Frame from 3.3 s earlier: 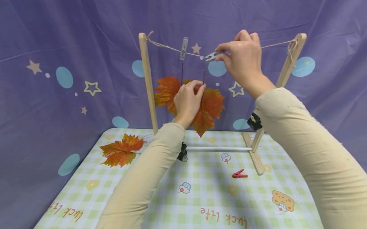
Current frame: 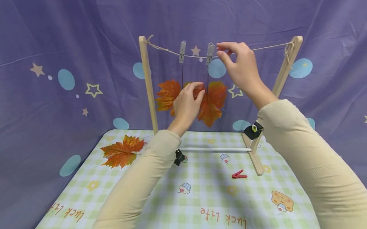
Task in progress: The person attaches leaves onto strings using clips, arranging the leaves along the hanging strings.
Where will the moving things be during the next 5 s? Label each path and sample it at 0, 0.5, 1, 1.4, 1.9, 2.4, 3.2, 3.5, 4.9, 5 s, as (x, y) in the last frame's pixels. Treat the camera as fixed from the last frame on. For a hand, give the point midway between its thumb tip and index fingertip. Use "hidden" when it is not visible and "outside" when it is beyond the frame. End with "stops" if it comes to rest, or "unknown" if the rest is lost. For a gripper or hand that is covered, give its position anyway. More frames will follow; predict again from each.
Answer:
left hand: (200, 86) (196, 100) (183, 117) (170, 129) (153, 145) (143, 149) (138, 153) (137, 152) (138, 155) (137, 155)
right hand: (213, 48) (217, 71) (224, 100) (230, 119) (237, 138) (236, 154) (234, 167) (235, 169) (234, 174) (234, 174)

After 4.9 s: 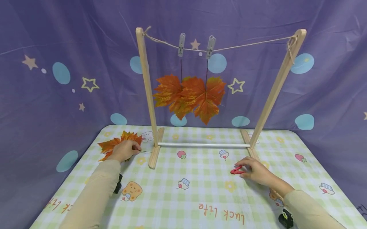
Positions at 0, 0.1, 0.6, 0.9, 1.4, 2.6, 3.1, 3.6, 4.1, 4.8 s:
orange maple leaf: (119, 145) (118, 146) (117, 151) (117, 154) (118, 153) (156, 157) (181, 155) (200, 145) (218, 135) (228, 118)
left hand: (136, 151) (136, 151) (135, 148) (134, 146) (136, 148) (172, 140) (194, 136) (209, 126) (222, 114) (232, 92)

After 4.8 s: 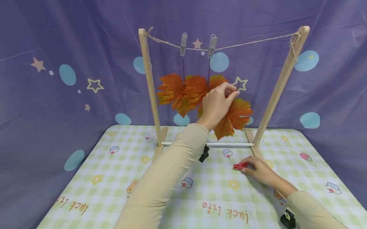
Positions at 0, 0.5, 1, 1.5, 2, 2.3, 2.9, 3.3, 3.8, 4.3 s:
orange maple leaf: (229, 116) (233, 110) (238, 104) (243, 111) (243, 104) (244, 101) (242, 100) stops
red clothespin: (240, 166) (241, 164) (247, 155) (249, 153) (250, 153) (252, 147) (259, 119) (262, 92) (261, 64) (262, 43)
left hand: (234, 91) (233, 83) (237, 77) (244, 82) (246, 77) (246, 74) (242, 71) stops
right hand: (236, 166) (237, 164) (244, 154) (247, 152) (247, 152) (249, 147) (258, 118) (259, 92) (258, 61) (260, 40)

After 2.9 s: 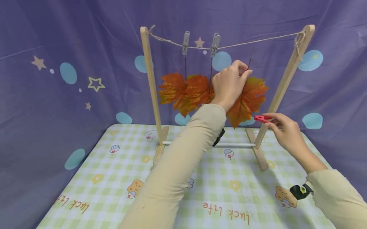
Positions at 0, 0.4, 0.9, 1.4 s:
red clothespin: (262, 119) (265, 92) (264, 63) (266, 42)
right hand: (260, 119) (262, 92) (261, 60) (264, 39)

